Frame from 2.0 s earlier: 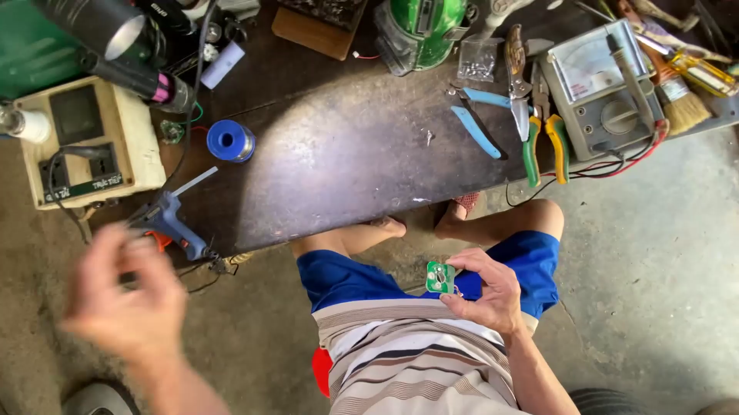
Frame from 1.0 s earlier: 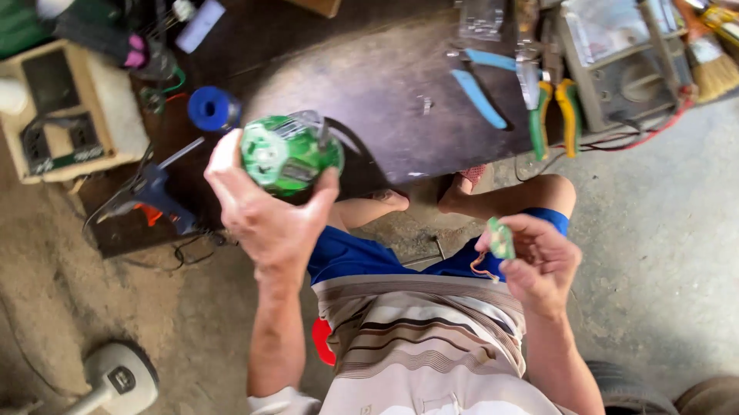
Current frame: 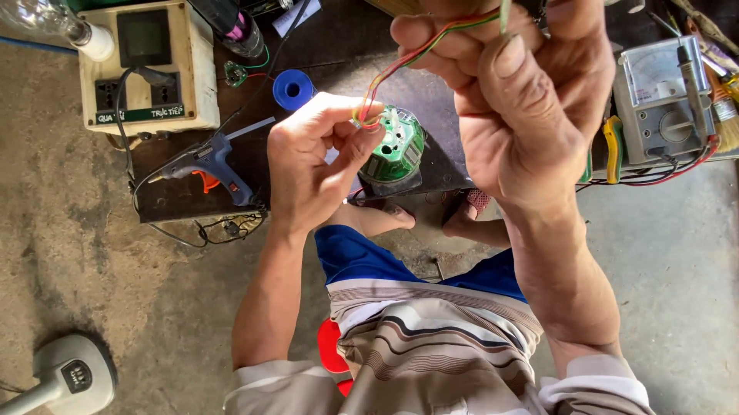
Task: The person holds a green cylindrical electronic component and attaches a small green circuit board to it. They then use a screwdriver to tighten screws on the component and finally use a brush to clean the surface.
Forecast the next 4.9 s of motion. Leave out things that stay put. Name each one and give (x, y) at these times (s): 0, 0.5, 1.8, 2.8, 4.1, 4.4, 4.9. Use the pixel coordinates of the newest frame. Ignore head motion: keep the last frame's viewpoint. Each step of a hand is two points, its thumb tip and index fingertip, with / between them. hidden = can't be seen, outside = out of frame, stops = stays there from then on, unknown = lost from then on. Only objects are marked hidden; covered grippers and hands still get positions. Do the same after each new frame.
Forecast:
small green circuit board with wires: (505, 14) (489, 32) (444, 97) (383, 130) (397, 145) (397, 145) (394, 125)
left hand: (380, 131)/(380, 112) (359, 121)/(366, 115) (385, 173)/(367, 91) (371, 165)/(353, 100) (357, 105)/(359, 99) (352, 139)/(352, 122) (393, 170)/(372, 96)
right hand: (504, 49)/(528, 16) (487, 75)/(492, 27) (443, 141)/(457, 83) (383, 157)/(399, 112) (421, 132)/(422, 109) (426, 157)/(418, 118) (400, 156)/(398, 104)

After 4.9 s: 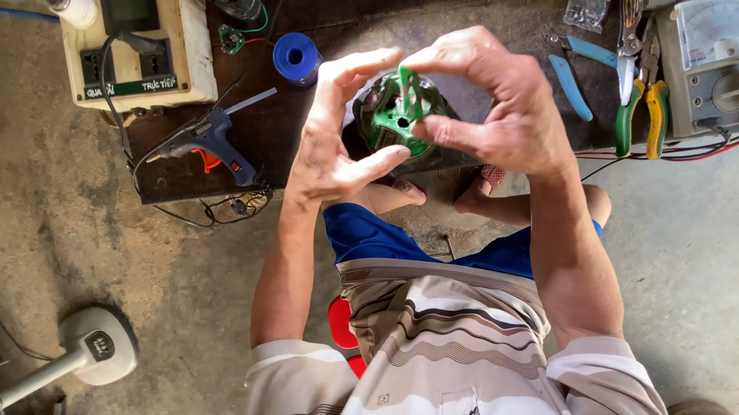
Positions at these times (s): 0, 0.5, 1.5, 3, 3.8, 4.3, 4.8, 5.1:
green cylindrical lamp housing: (396, 118) (396, 118) (384, 124) (407, 124) (429, 119) (432, 116) (439, 115) (452, 114)
small green circuit board with wires: (409, 92) (410, 92) (395, 109) (407, 99) (413, 107) (408, 93) (410, 97) (418, 100)
left hand: (407, 145)/(384, 58) (406, 148)/(380, 70) (415, 156)/(375, 81) (400, 115)/(406, 110) (413, 122)/(424, 93) (407, 115)/(403, 74) (402, 112)/(413, 87) (401, 120)/(409, 75)
right hand: (415, 129)/(413, 68) (419, 118)/(404, 69) (405, 139)/(395, 85) (430, 89)/(432, 78) (411, 163)/(438, 67) (410, 158)/(436, 71) (411, 150)/(438, 63) (423, 130)/(433, 69)

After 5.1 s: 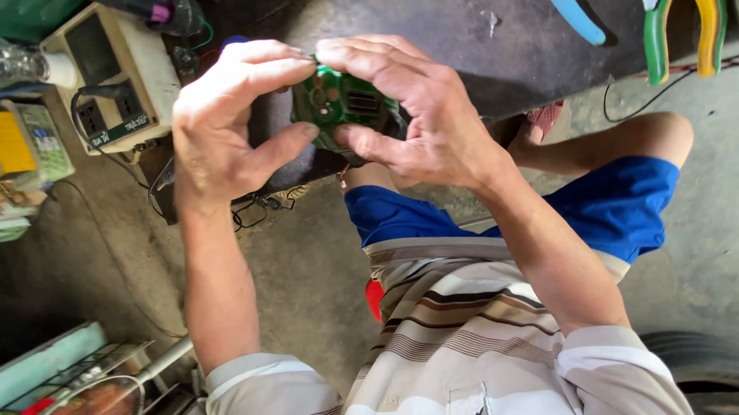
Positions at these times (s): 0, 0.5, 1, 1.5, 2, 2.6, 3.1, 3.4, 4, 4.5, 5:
green cylindrical lamp housing: (356, 106) (306, 119) (294, 130) (353, 110) (338, 120) (338, 121) (343, 112) (342, 111) (341, 90) (332, 92) (331, 92)
small green circuit board with wires: (324, 95) (316, 105) (320, 113) (313, 111) (297, 135) (294, 139) (294, 129) (300, 124) (352, 82) stops
left hand: (314, 121)/(305, 70) (326, 131)/(292, 74) (331, 138)/(296, 87) (321, 134)/(317, 67) (302, 154)/(292, 117) (307, 155)/(288, 121) (308, 149)/(294, 108) (312, 149)/(298, 100) (360, 107)/(331, 58) (369, 114)/(318, 74) (370, 124)/(316, 76)
right hand: (339, 127)/(325, 56) (338, 132)/(322, 70) (346, 134)/(331, 76) (352, 152)/(345, 59) (351, 167)/(314, 65) (347, 168)/(307, 72) (341, 171)/(318, 62) (341, 171)/(317, 59) (403, 112)/(397, 49) (385, 84)/(371, 68) (383, 84)/(375, 46)

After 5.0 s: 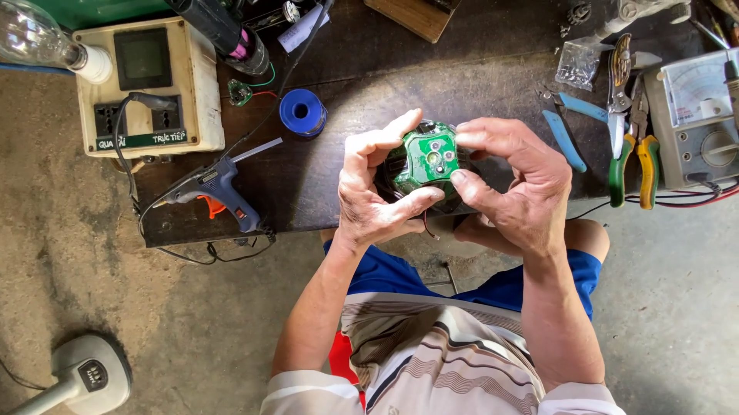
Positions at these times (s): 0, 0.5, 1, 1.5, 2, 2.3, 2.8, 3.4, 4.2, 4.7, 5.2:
green cylindrical lamp housing: (423, 165) (424, 162) (427, 163) (426, 161) (423, 162) (426, 165) (430, 150) (432, 147) (431, 141) (429, 149) (425, 164)
small green circuit board with wires: (434, 158) (433, 157) (433, 157) (432, 157) (433, 156) (434, 152) (430, 114) (434, 109) (434, 100) (431, 119) (428, 157)
left hand: (437, 195)/(399, 146) (432, 196)/(419, 169) (433, 195)/(422, 170) (428, 198)/(423, 180) (431, 191)/(405, 147) (418, 177)/(413, 133) (413, 121)/(413, 99) (415, 119)/(417, 94) (413, 113)/(414, 88) (411, 131)/(413, 106) (410, 171)/(410, 139)
right hand: (457, 167)/(460, 139) (450, 169)/(444, 140) (446, 172)/(442, 139) (446, 173)/(442, 138) (446, 175)/(445, 137) (445, 166)/(443, 132) (451, 117)/(460, 110) (450, 118)/(446, 93) (450, 111)/(445, 82) (446, 133)/(442, 104) (440, 174)/(438, 143)

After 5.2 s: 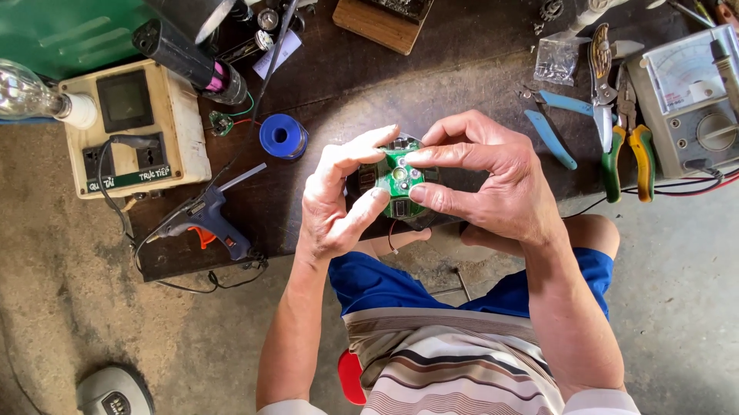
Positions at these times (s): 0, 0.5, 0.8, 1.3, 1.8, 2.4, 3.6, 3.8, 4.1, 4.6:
green cylindrical lamp housing: (400, 180) (396, 183) (395, 184) (398, 182) (397, 174) (394, 179) (400, 155) (399, 157) (402, 161) (402, 167)
small green circuit board with wires: (402, 173) (400, 174) (399, 175) (402, 173) (402, 163) (401, 168) (404, 116) (404, 124) (405, 132) (404, 137)
left hand: (385, 189)/(381, 156) (400, 213)/(387, 181) (406, 222)/(389, 183) (384, 199)/(389, 175) (393, 191)/(373, 138) (394, 198)/(373, 154) (397, 154)/(373, 110) (398, 162)/(372, 115) (397, 170)/(372, 127) (396, 173)/(373, 123)
right hand: (415, 189)/(410, 158) (419, 178)/(407, 160) (417, 179)/(406, 157) (424, 196)/(412, 160) (420, 179)/(414, 149) (421, 181)/(415, 143) (429, 120)/(419, 101) (426, 133)/(417, 108) (428, 144)/(418, 117) (425, 148)/(416, 121)

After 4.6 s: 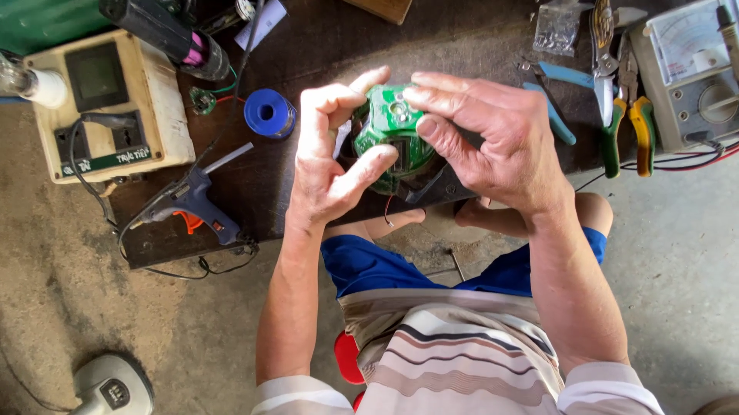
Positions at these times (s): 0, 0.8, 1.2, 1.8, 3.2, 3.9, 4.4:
green cylindrical lamp housing: (395, 141) (398, 130) (395, 140) (391, 156) (393, 168) (388, 173) (388, 173)
small green circuit board with wires: (397, 108) (400, 89) (398, 106) (396, 145) stops
left hand: (389, 148)/(364, 94) (392, 133)/(365, 82) (391, 150)/(360, 96) (389, 180)/(366, 126) (381, 169)/(374, 122) (404, 237)/(381, 157) (386, 189)/(379, 152)
right hand: (419, 120)/(409, 90) (424, 97)/(412, 74) (421, 116)/(411, 90) (413, 168)/(408, 126) (410, 155)/(404, 133) (413, 167)/(407, 137) (411, 156)/(404, 133)

